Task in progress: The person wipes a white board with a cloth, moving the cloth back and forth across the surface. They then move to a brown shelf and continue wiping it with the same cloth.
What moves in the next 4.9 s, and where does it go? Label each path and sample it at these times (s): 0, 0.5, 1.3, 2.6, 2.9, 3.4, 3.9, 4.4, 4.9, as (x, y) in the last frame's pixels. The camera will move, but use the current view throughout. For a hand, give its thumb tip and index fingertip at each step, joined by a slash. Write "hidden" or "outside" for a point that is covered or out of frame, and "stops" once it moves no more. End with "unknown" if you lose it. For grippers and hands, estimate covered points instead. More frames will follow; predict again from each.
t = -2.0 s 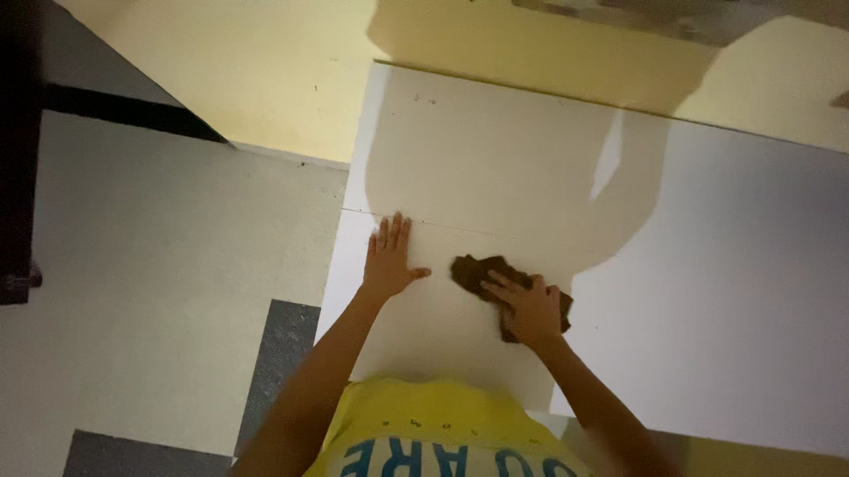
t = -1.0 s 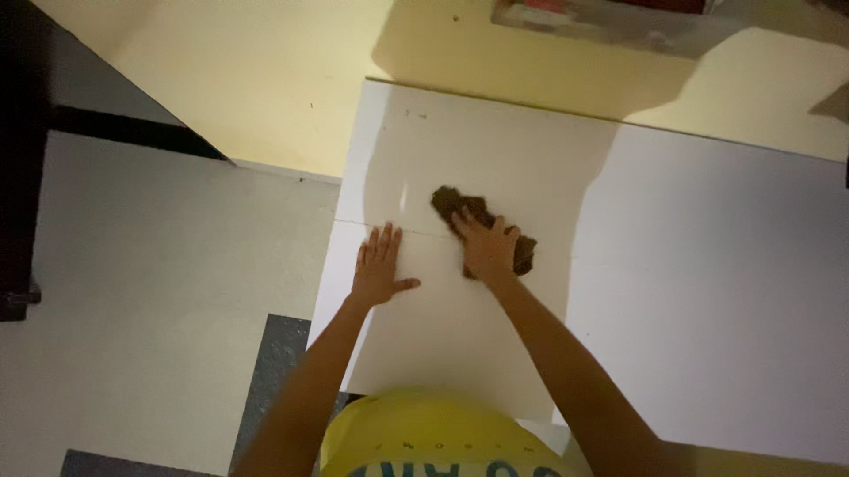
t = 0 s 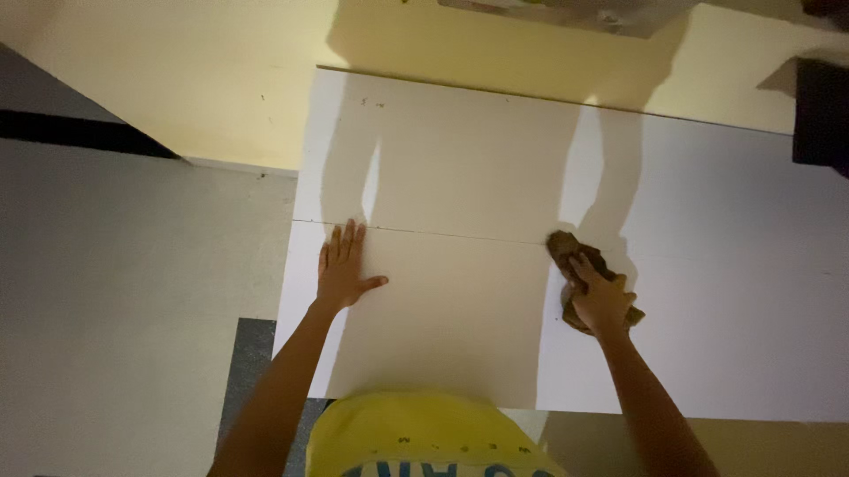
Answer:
dark brown cloth: (590, 282) (437, 238) (354, 210) (563, 159) (608, 211) (537, 227) (369, 199) (339, 252) (381, 292)
left hand: (388, 282)/(359, 226) (387, 287)/(332, 241) (387, 293)/(318, 250) (383, 294)/(319, 248) (383, 294)/(317, 248) (384, 294)/(319, 250) (311, 285)/(306, 258) (276, 275)/(271, 254) (323, 303)/(294, 274)
right hand: (576, 286)/(578, 261) (423, 247)/(407, 226) (345, 219)/(325, 203) (549, 160)/(559, 137) (595, 209)/(611, 186) (515, 229)/(528, 200) (355, 215)/(339, 184) (335, 275)/(307, 257) (376, 318)/(348, 290)

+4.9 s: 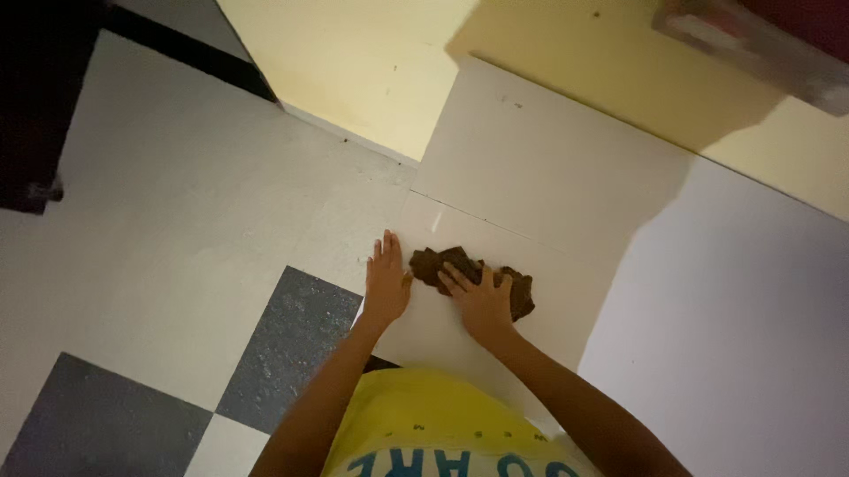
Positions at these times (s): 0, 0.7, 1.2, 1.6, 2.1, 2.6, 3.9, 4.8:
dark brown cloth: (474, 280) (458, 226) (478, 257) (452, 210) (462, 230) (461, 233) (490, 282) (481, 259)
left hand: (408, 274)/(391, 239) (431, 304)/(390, 239) (434, 307)/(391, 238) (432, 307)/(391, 239) (433, 308)/(392, 239) (431, 312)/(391, 241) (429, 298)/(407, 235) (436, 302)/(408, 240)
right hand: (461, 303)/(442, 269) (451, 248)/(429, 221) (446, 260)/(444, 243) (417, 212)/(417, 201) (432, 235)/(428, 221) (431, 239)/(429, 222) (484, 308)/(475, 280) (470, 276)/(461, 242)

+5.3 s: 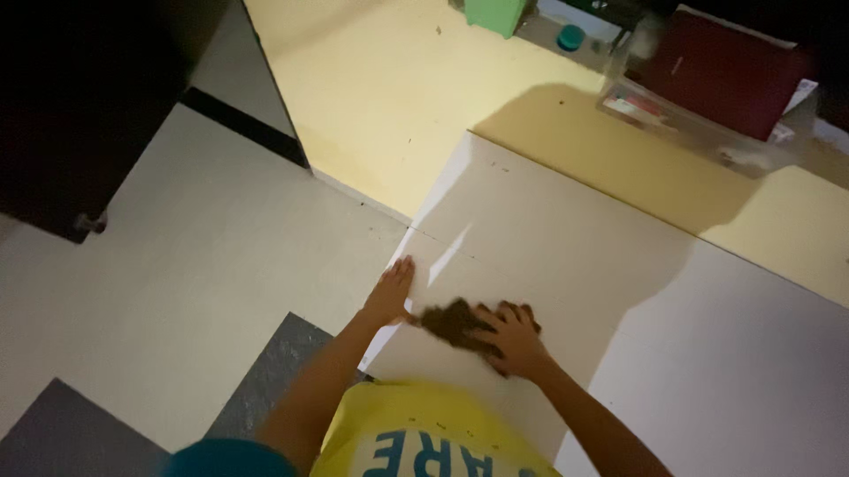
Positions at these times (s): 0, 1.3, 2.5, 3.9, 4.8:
dark brown cloth: (479, 330) (500, 298) (544, 322) (515, 296) (544, 287)
left hand: (418, 327)/(411, 261) (434, 318)/(450, 264) (452, 319)/(464, 253) (449, 318)/(473, 257) (449, 322)/(480, 255)
right hand: (486, 358)/(469, 334) (487, 313)/(477, 280) (521, 321)/(545, 298) (495, 297)/(512, 278) (530, 292)/(544, 262)

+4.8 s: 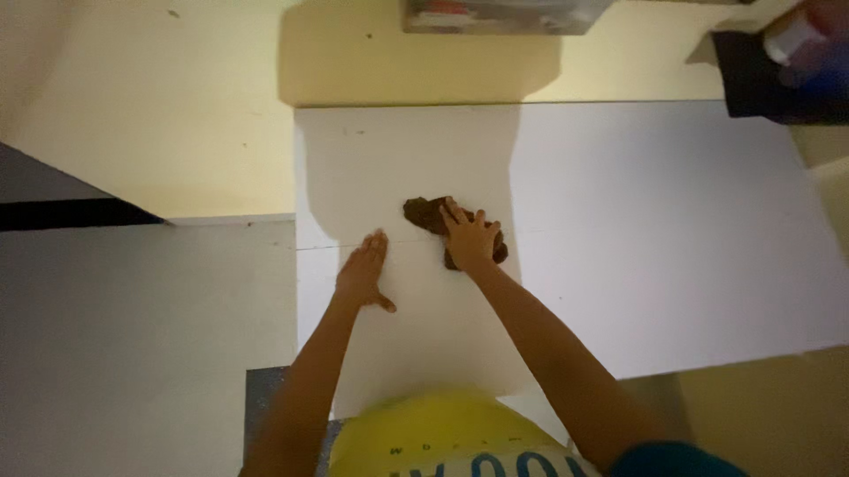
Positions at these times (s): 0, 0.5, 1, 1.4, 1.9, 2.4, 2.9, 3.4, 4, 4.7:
dark brown cloth: (456, 229) (448, 253) (440, 303) (390, 221) (368, 302) (350, 280) (355, 277) (351, 361) (460, 339) (599, 285)
left hand: (390, 316)/(382, 236) (388, 313)/(379, 233) (378, 319)/(351, 273) (355, 331)/(328, 295) (297, 310)/(293, 297) (298, 317)/(296, 300) (304, 322)/(298, 305) (305, 320)/(302, 299) (351, 300)/(335, 265) (433, 312)/(405, 266)
right hand: (447, 241)/(444, 206) (435, 269)/(422, 239) (424, 322)/(410, 303) (374, 228)/(362, 213) (352, 328)/(338, 313) (336, 292)/(317, 279) (350, 299)/(326, 281) (342, 396)/(324, 402) (454, 359)/(435, 352) (589, 285)/(592, 263)

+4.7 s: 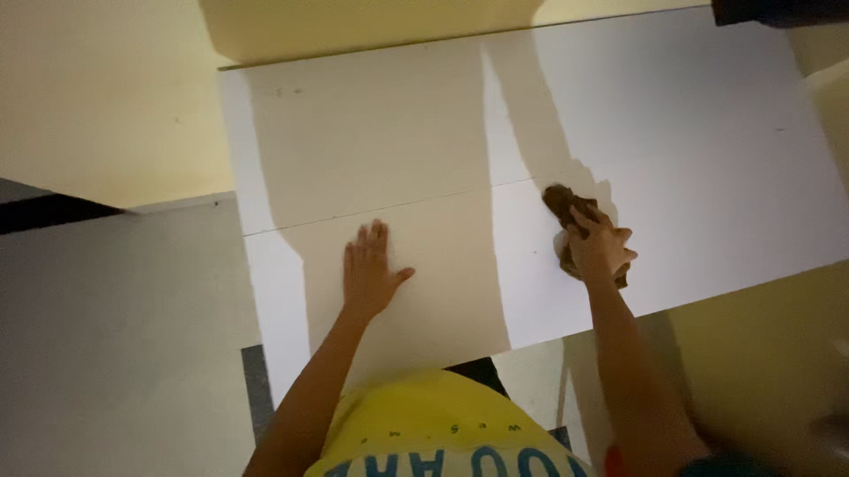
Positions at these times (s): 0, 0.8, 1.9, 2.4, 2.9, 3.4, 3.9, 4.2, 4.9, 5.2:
dark brown cloth: (586, 236) (522, 229) (674, 181) (498, 205) (611, 187) (680, 189) (692, 133) (637, 107) (596, 194) (606, 214)
left hand: (413, 271)/(380, 224) (410, 246)/(381, 206) (462, 230)/(390, 197) (465, 230)/(393, 197) (462, 231)/(394, 201) (497, 212)/(449, 169) (517, 219)/(449, 177) stops
right hand: (575, 236)/(579, 213) (503, 240)/(504, 213) (655, 176)/(674, 153) (487, 217)/(478, 189) (598, 194)/(601, 170) (673, 193)/(678, 167) (680, 133)/(692, 108) (619, 106)/(626, 83) (584, 210)/(570, 193) (603, 226)/(584, 219)

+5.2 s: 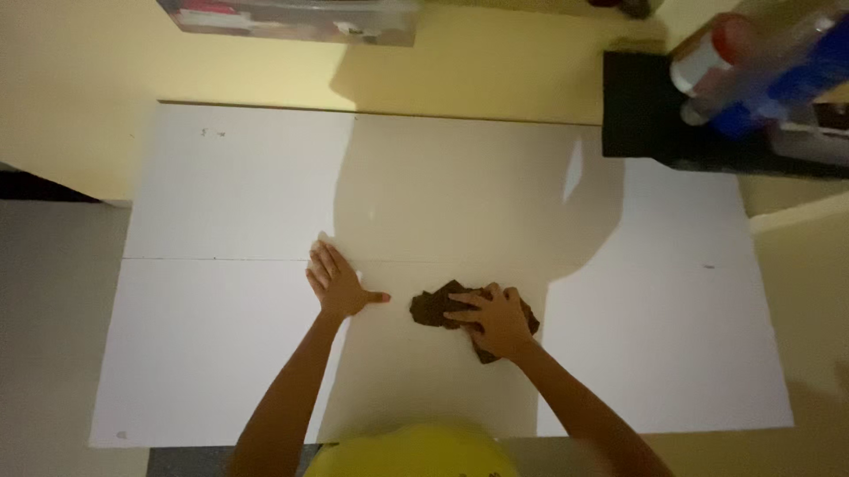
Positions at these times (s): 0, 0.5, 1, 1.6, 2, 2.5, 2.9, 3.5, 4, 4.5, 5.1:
dark brown cloth: (474, 315) (459, 191) (535, 158) (513, 249) (445, 297) (633, 307) (645, 313) (525, 304) (613, 313) (678, 325) (666, 347)
left hand: (392, 299)/(327, 247) (390, 301)/(327, 248) (389, 302)/(328, 249) (389, 301)/(326, 249) (388, 300)/(330, 248) (381, 298)/(324, 246) (380, 298)/(318, 247) (435, 290)/(415, 249) (520, 331)/(512, 283) (565, 335)/(567, 290) (588, 325)/(593, 276)
right hand: (468, 328)/(450, 317) (446, 194)/(439, 177) (525, 156)/(533, 139) (498, 249)/(501, 225) (434, 308)/(429, 278) (624, 309)/(637, 286) (624, 307)/(640, 283) (508, 309)/(512, 279) (599, 315)/(607, 288) (668, 328)/(684, 304) (653, 357)/(665, 332)

